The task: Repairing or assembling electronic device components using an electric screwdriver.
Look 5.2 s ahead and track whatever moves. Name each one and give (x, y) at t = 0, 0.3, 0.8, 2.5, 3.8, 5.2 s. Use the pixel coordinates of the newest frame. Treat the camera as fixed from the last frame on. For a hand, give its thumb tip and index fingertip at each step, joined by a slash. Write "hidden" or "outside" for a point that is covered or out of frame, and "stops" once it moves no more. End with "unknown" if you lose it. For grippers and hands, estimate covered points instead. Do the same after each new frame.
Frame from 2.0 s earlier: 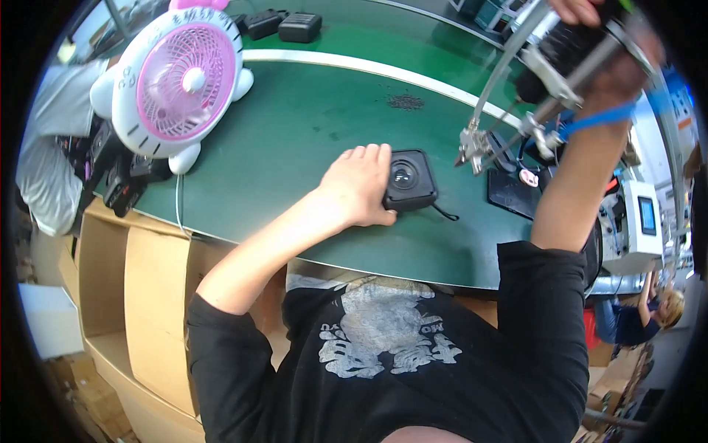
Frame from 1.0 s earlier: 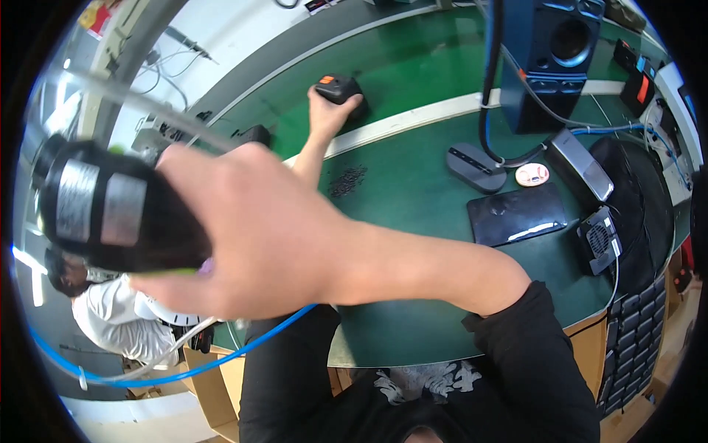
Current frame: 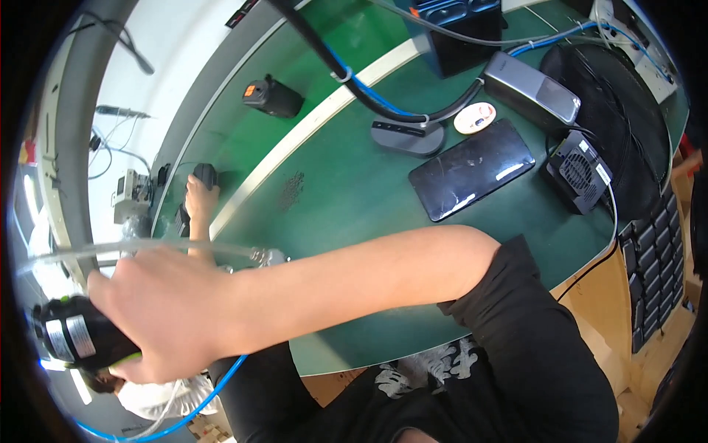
black and green electric screwdriver: (97, 332) (89, 277) (141, 271) (182, 346) (164, 235) (160, 357)
small black speaker with strap: (205, 177) (233, 202) (334, 279) (339, 263) stops
left hand: (213, 191)/(192, 180) (199, 267)/(178, 253) (311, 275)/(319, 254) (362, 283)/(309, 250) (362, 296)/(306, 253) (365, 293)/(308, 252)
right hand: (139, 367)/(137, 305) (121, 336)/(122, 265) unknown

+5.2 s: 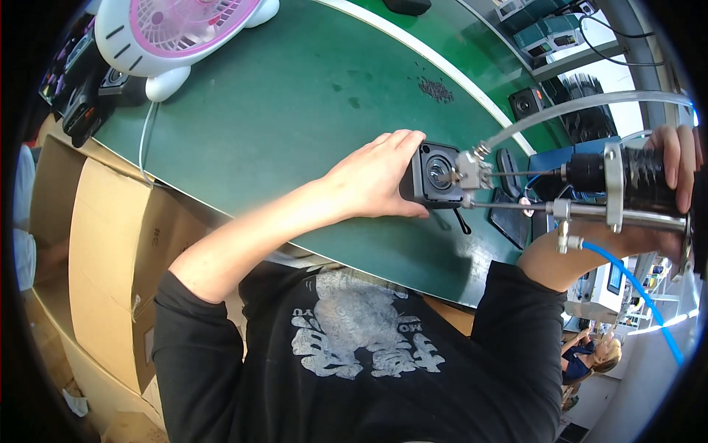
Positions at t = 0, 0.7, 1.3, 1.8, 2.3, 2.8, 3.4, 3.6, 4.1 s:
black and green electric screwdriver: (639, 179) (606, 199) (621, 202) (632, 204) (621, 198) (605, 192) (639, 158) (652, 120) (621, 47)
small black speaker with strap: (434, 175) (438, 177) (438, 174) (438, 174) (438, 174) (436, 174) (425, 175) (378, 153) (480, 37)
left hand: (419, 210)/(421, 134) (422, 215)/(422, 140) (423, 206)/(444, 173) (424, 201)/(431, 193) (422, 205)/(427, 191) (421, 210)/(427, 133) (408, 202)/(414, 132) (357, 183)/(383, 107) (464, 51)/(467, 0)

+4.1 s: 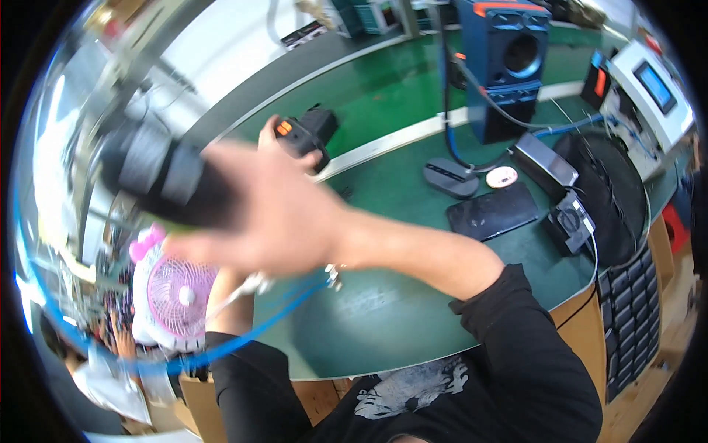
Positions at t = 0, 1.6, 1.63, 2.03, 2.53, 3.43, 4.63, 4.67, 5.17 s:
black and green electric screwdriver: (183, 186) (225, 115) (229, 117) (256, 166) (252, 205) (331, 248) (260, 254) (256, 252) (265, 251)
small black speaker with strap: (300, 141) (381, 107) stops
small black speaker with strap: (321, 122) (294, 247) (307, 262) (354, 288) (368, 282) (372, 277) stops
left hand: (314, 153)/(273, 121) (279, 243)/(270, 218) (288, 255)/(283, 230) (341, 277)/(341, 267) (379, 310)/(337, 265) (379, 304)/(340, 260) (381, 317)/(339, 261) stops
right hand: (180, 265)/(189, 189) (181, 226)/(217, 183) (189, 212)/(224, 178) (208, 38)/(190, 131) (132, 174)/(177, 161) unknown

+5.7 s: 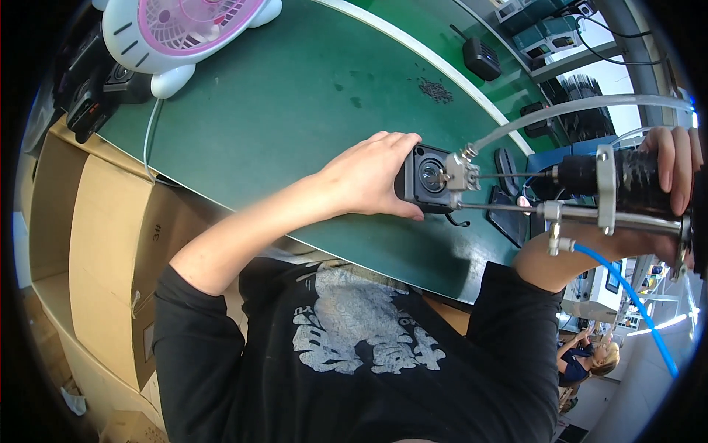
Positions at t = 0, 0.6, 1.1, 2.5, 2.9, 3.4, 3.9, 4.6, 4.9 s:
black and green electric screwdriver: (636, 181) (585, 182) (653, 122) hidden hidden hidden (637, 112) (629, 115) (603, 106)
small black speaker with strap: (427, 178) (431, 177) (383, 165) (550, 130) (550, 130) (550, 130) (550, 130) hidden hidden
small black speaker with strap: (481, 59) (481, 59) (481, 59) (499, 85) (496, 78) (492, 55) (409, 127) (419, 173) (417, 175)
left hand: (411, 213)/(416, 139) (414, 210)/(417, 138) (368, 196)/(397, 123) (471, 79)/(499, 71) (474, 84)/(486, 57) (475, 53)/(483, 32) (410, 101)/(397, 77) (409, 207)/(407, 134) (398, 210)/(408, 143)

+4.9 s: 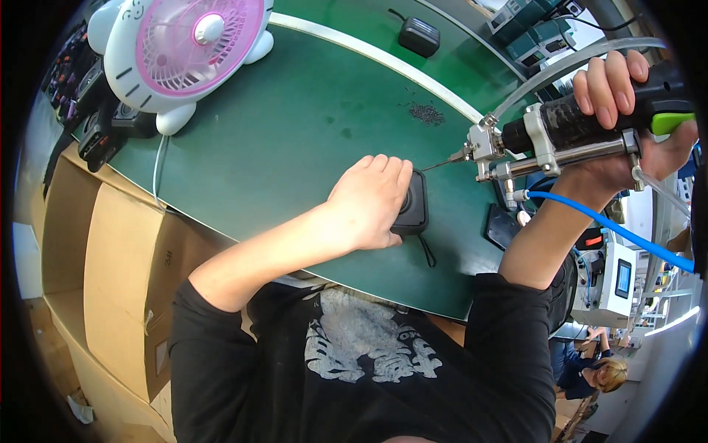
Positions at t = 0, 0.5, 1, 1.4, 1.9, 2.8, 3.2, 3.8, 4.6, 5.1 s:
black and green electric screwdriver: (586, 114) (550, 114) (609, 221) (567, 210) (635, 195) (546, 143) (624, 203) (568, 214) (612, 87) (656, 68)
small black speaker with strap: (404, 202) (399, 203) (401, 205) (402, 201) (436, 213) (425, 209) (422, 209) (424, 205) (398, 192) (561, 102)
left hand: (394, 233)/(400, 168) (391, 230)/(400, 162) (394, 231)/(400, 160) (398, 234)/(403, 163) (440, 242)/(443, 160) (421, 243)/(409, 171) (418, 241)/(406, 170) (421, 239)/(407, 171) (341, 215)/(375, 137) (516, 92)/(513, 48)

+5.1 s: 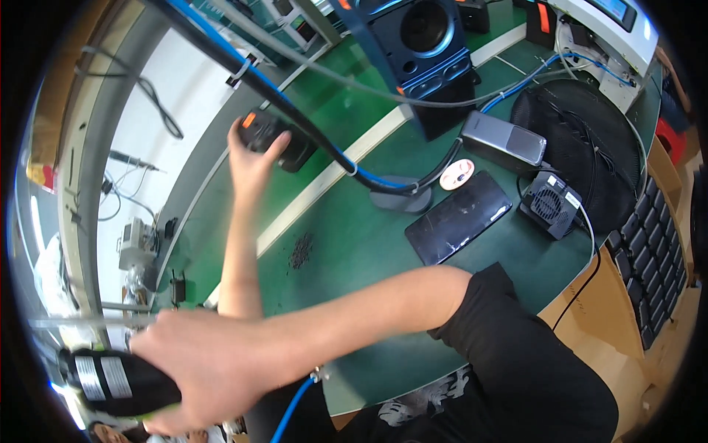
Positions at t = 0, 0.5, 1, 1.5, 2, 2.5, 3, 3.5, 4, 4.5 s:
black and green electric screwdriver: (124, 382) (121, 395) (118, 415) (112, 389) (131, 355) (175, 284) (185, 366) (228, 356) (198, 313) (258, 374)
small black speaker with strap: (262, 132) (330, 110) (342, 96) (342, 96) (342, 96) hidden hidden hidden hidden hidden
small black speaker with strap: (297, 153) (297, 153) (277, 155) (271, 152) (227, 239) (335, 352) (340, 351) (351, 338) (354, 317) (358, 313)
left hand: (287, 140)/(244, 123) (341, 126)/(294, 102) (287, 166)/(271, 142) (275, 170)/(257, 147) (232, 257)/(199, 235) (319, 353)/(314, 324) (352, 354)/(312, 327) (374, 354)/(323, 327) (378, 328)/(327, 302) (384, 327)/(330, 302)
right hand: (166, 412)/(174, 373) (176, 442)/(190, 399) outside/(192, 413) (169, 434)/(194, 398) (163, 401)/(143, 337) (121, 288)/(135, 252) unknown

